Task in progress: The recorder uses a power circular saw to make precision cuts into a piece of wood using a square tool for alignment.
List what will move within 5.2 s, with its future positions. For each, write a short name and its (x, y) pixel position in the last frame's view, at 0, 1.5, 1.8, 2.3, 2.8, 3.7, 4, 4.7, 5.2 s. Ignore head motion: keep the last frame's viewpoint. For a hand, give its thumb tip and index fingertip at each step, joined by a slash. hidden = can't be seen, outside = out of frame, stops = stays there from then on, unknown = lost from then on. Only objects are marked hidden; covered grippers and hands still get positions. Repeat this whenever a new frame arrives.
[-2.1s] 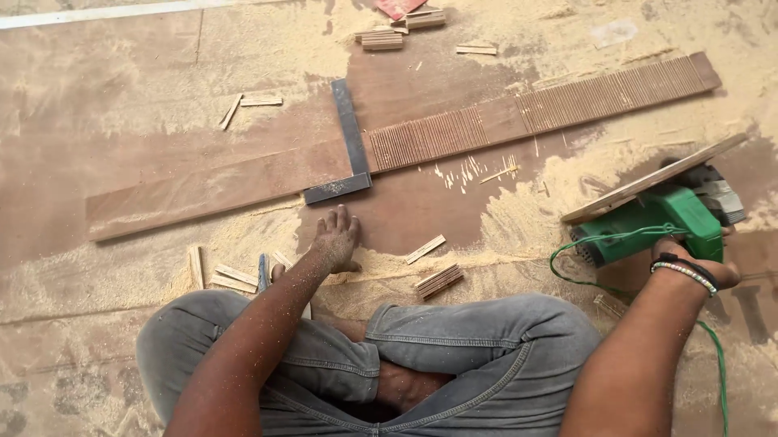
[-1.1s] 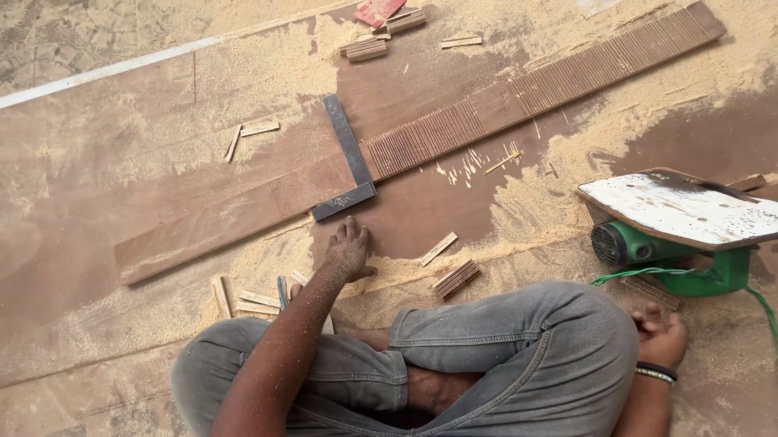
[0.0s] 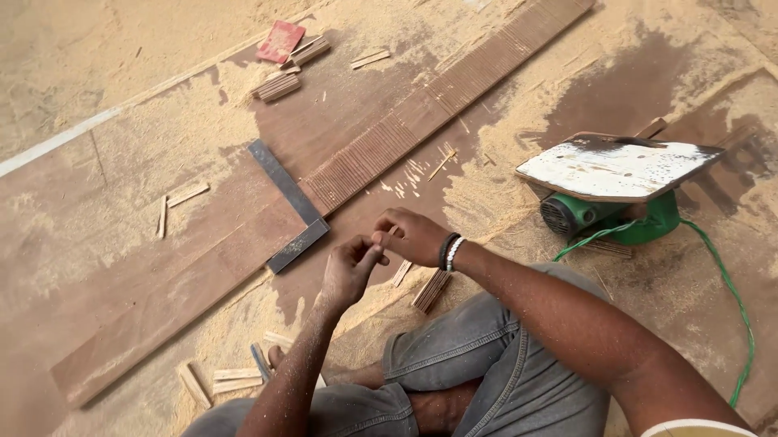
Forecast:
left hand: (378, 247)/(378, 249) (399, 245)/(403, 231) (340, 272)/(372, 240) (348, 271)/(383, 263) (351, 272)/(371, 262) (340, 284)/(386, 283) (332, 276)/(367, 304) (322, 282)/(365, 284) (303, 301)/(342, 286)
right hand: (374, 245)/(382, 239) (374, 208)/(355, 252) (352, 284)/(330, 224) (353, 363)/(318, 285) (377, 259)/(355, 207) (365, 259)/(329, 309) (321, 296)/(304, 314) (318, 301)/(325, 333) (303, 307)/(316, 310)

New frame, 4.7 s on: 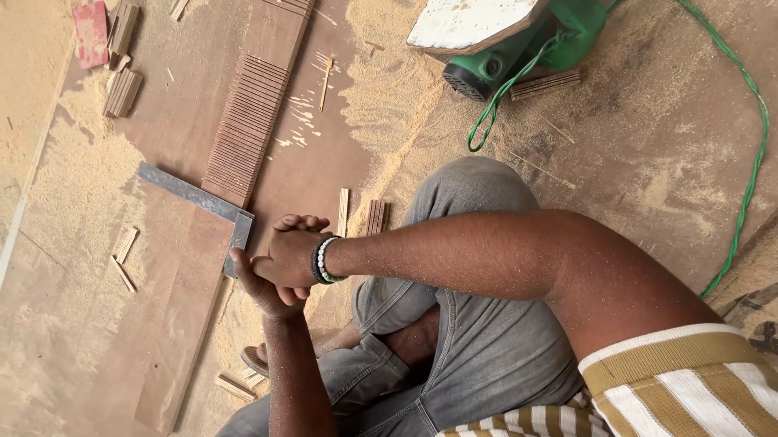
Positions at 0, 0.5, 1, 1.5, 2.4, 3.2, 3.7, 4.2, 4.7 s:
green circular saw: (504, 36) (504, 36) (504, 36) (504, 36) (504, 36) (504, 36) (504, 36) outside outside
left hand: (231, 251)/(293, 223) (238, 270)/(285, 229) (226, 241)/(262, 197) (229, 233)/(277, 196) (254, 230)/(291, 202) (280, 232)/(226, 219) (278, 223)/(238, 208) (278, 225)/(217, 217) (278, 226)/(228, 204)
right hand: (256, 261)/(288, 282) (246, 274)/(270, 266) (263, 262)/(260, 230) (264, 256)/(262, 224) (282, 237)/(285, 218) (338, 178)/(345, 150) outside outside outside

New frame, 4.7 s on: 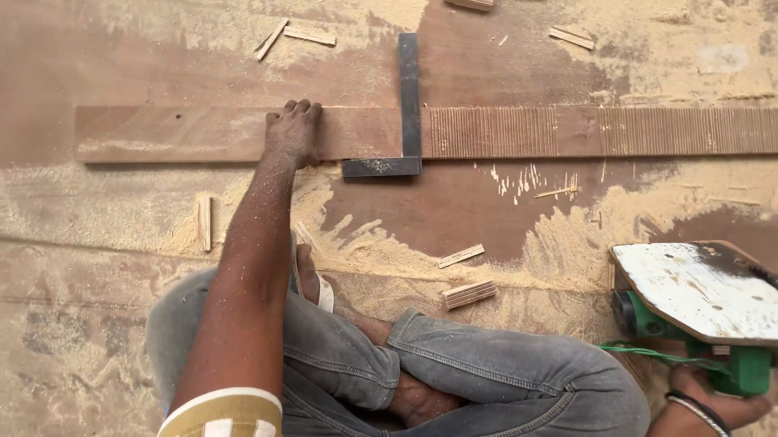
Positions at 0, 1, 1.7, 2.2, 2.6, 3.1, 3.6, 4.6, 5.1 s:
green circular saw: (703, 310) (443, 200) (424, 201) (422, 191) (416, 166) (415, 126) (422, 188) (406, 159) (414, 108)
metal try square: (411, 125) (379, 155) (378, 157) (379, 155) (374, 153) (368, 152) (374, 162) (368, 152) (364, 148)
left hand: (317, 169)/(314, 108) (380, 229)/(393, 144) (382, 221)/(399, 145) (381, 222)/(402, 147) (380, 224)/(399, 147) (377, 224)/(399, 148) (383, 224)/(402, 149) (375, 223)/(396, 148) (369, 223)/(396, 150)
right hand: (715, 347)/(746, 352) (523, 220)/(510, 211) (535, 212)/(494, 233) (528, 201)/(492, 223) (519, 167)/(487, 193) (509, 114)/(479, 143) (564, 189)/(520, 211) (507, 158)/(478, 182) (513, 102)/(482, 129)

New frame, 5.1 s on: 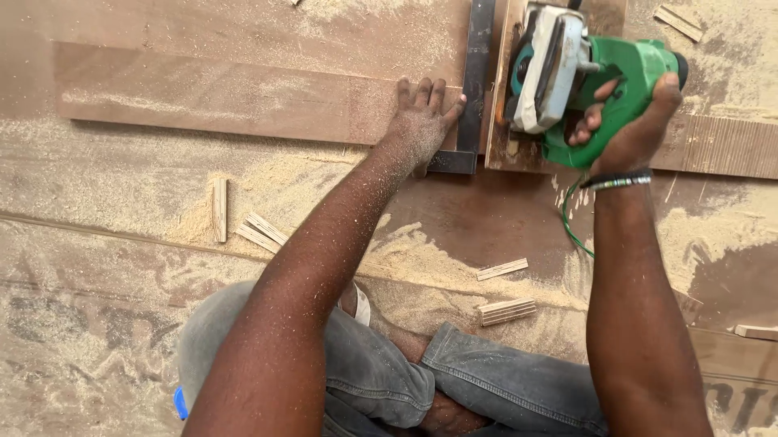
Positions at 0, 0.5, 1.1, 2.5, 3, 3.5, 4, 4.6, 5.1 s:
green circular saw: (577, 79) (557, 202) (554, 145) (554, 171) (552, 84) (578, 121) (548, 180) (546, 95) (579, 72)
metal try square: (470, 109) (476, 110) (472, 106) (474, 99) (468, 90) stops
left hand: (416, 181)/(463, 97) (426, 171)/(466, 87) (419, 170)/(463, 85) (421, 159)/(466, 72) (414, 161)/(461, 76) (416, 157)/(460, 73) (418, 150)/(462, 64) (410, 154)/(454, 68) (410, 156)/(456, 71)
right hand: (677, 86)/(605, 104) (636, 219)/(576, 224) (634, 158)/(574, 168) (634, 187)/(573, 193) (634, 86)/(574, 104) (681, 135)/(606, 147) (623, 199)/(568, 203) (621, 93)/(565, 112) (662, 70)/(597, 89)

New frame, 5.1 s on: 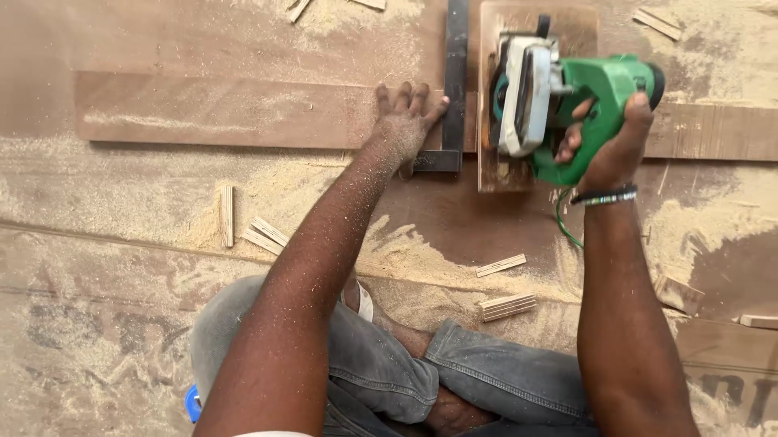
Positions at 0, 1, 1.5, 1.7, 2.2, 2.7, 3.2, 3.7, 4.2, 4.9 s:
green circular saw: (562, 97) (535, 120) (549, 9) (574, 92) (539, 178) (534, 117) (546, 33) (553, 186) (530, 132) (553, 83)
metal try square: (455, 112) (449, 87) (450, 78) (455, 84) (453, 87) (450, 90) (453, 86) (455, 87) (447, 81) (453, 78)
left hand: (405, 179)/(445, 95) (402, 163)/(442, 78) (400, 161)/(441, 76) (405, 158)/(445, 75) (407, 161)/(448, 76) (405, 165)/(443, 78) (403, 161)/(443, 76) (408, 158)/(444, 69) (400, 154)/(438, 67) (408, 163)/(442, 71)
right hand: (641, 94)/(581, 112) (599, 120)/(549, 136) outside/(563, 18) (658, 82)/(600, 95) (605, 188)/(556, 197) (598, 120)/(548, 137) (621, 8)/(564, 38) (618, 189)/(570, 199) (593, 138)/(546, 152) (634, 81)/(576, 100)

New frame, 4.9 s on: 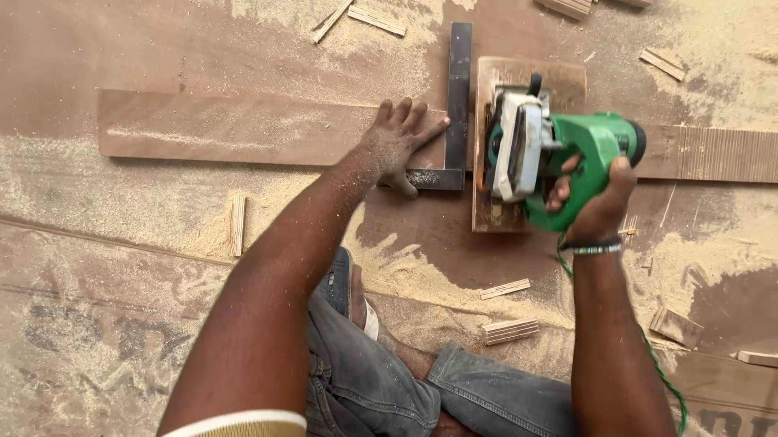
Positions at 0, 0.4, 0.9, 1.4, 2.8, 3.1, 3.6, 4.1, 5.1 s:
green circular saw: (550, 148) (542, 227) (543, 162) (534, 136) (537, 216) (549, 176) (552, 69) (552, 225) (550, 213)
left hand: (409, 204)/(447, 123) (422, 206)/(457, 134) (417, 207)/(458, 132) (415, 206)/(453, 131) (412, 193)/(456, 116) stops
right hand: (623, 155)/(570, 165) (620, 261)/(563, 257) (639, 177)/(576, 188) (628, 137)/(570, 152) (627, 241)/(566, 243) (639, 195)/(575, 200) (659, 55)/(584, 77) (638, 254)/(576, 255) (636, 232)/(576, 238)

